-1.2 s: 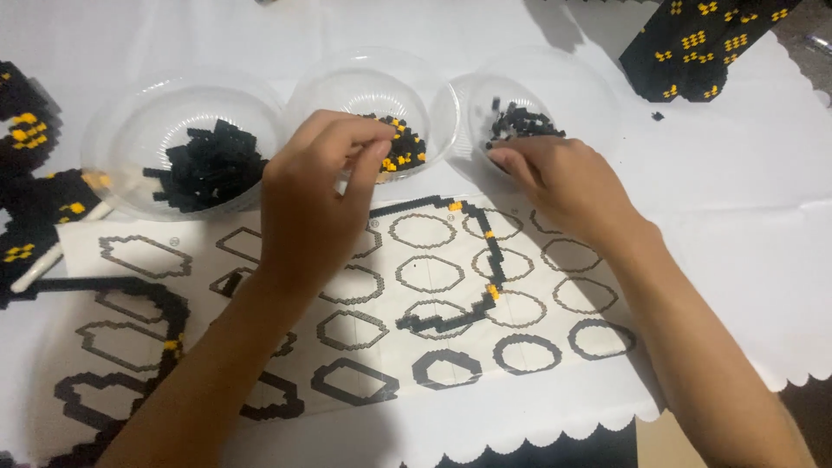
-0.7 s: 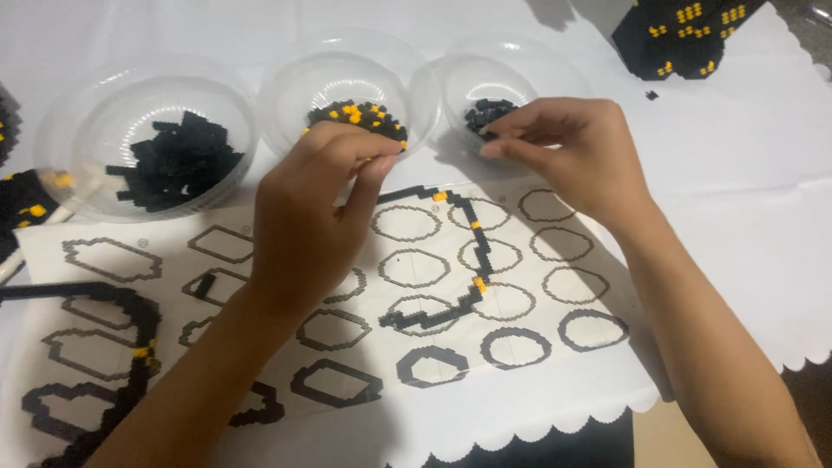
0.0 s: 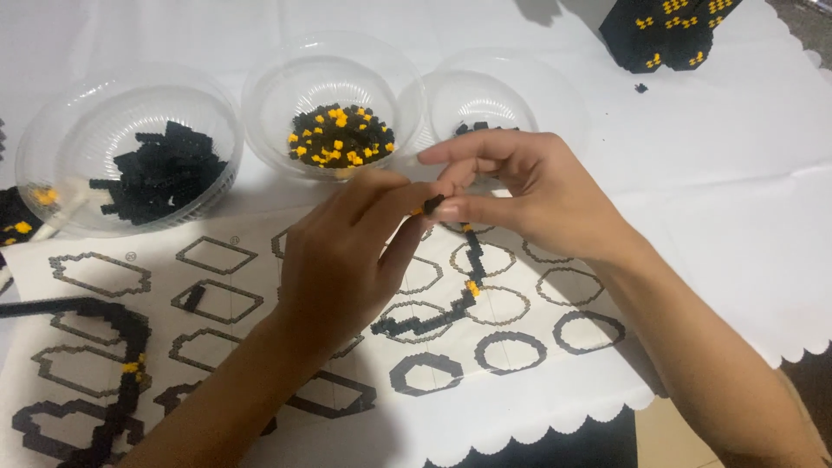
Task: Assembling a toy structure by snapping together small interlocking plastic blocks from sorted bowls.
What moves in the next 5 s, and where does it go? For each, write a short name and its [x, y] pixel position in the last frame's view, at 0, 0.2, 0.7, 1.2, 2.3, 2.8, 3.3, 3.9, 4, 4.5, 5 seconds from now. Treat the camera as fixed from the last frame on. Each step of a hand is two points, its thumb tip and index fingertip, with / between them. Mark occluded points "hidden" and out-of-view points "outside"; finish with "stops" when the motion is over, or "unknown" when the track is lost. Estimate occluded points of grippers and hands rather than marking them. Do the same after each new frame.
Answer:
small black block piece: [433, 203] [434, 200] [446, 218] [397, 174] [432, 193] [429, 198] [419, 201] [412, 199] [409, 197] [401, 190] [409, 188]
tiny yellow block: [417, 211] [419, 210] [404, 194] [388, 178] [423, 209] hidden hidden [422, 208] [423, 209] [438, 184] [433, 189]
left hand: [428, 205]/[428, 193] [426, 205]/[426, 188] [425, 215]/[439, 207] [397, 182]/[397, 161] [437, 211]/[428, 164] [430, 216]/[434, 182] [424, 217]/[420, 187] [414, 211]/[412, 187] [413, 212]/[411, 185] [404, 212]/[400, 189] [398, 197]/[405, 189]
right hand: [441, 213]/[423, 164] [437, 219]/[421, 166] [450, 224]/[428, 155] [453, 201]/[454, 150] [441, 200]/[425, 169] [439, 210]/[430, 156] [438, 215]/[422, 177] [424, 232]/[413, 195] [422, 234]/[408, 193] [444, 199]/[430, 176] [440, 204]/[428, 182]

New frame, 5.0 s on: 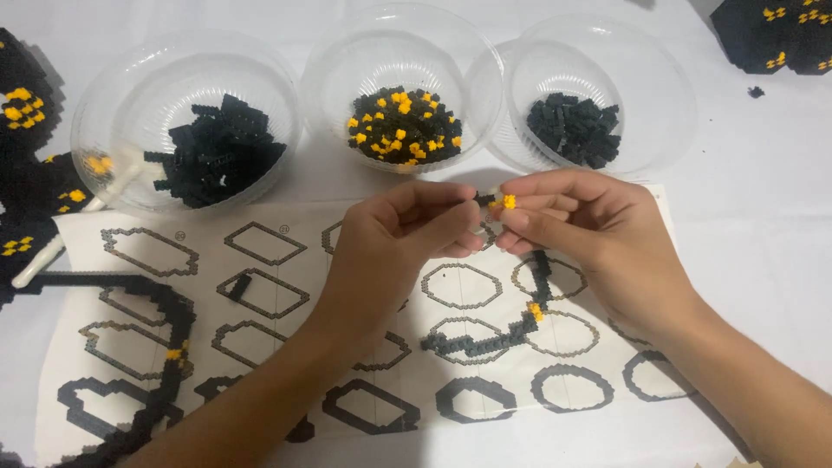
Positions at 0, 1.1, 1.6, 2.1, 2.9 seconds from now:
small black block piece: [485, 200] [505, 205] stops
tiny yellow block: [510, 202] [499, 216] [496, 226] stops
left hand: [473, 211]/[478, 199] [481, 218]/[489, 194] [485, 223]/[494, 199] [486, 224]/[492, 202] [489, 227]/[491, 211]
right hand: [516, 221]/[503, 193] [508, 234]/[501, 196] [500, 242]/[499, 200] stops

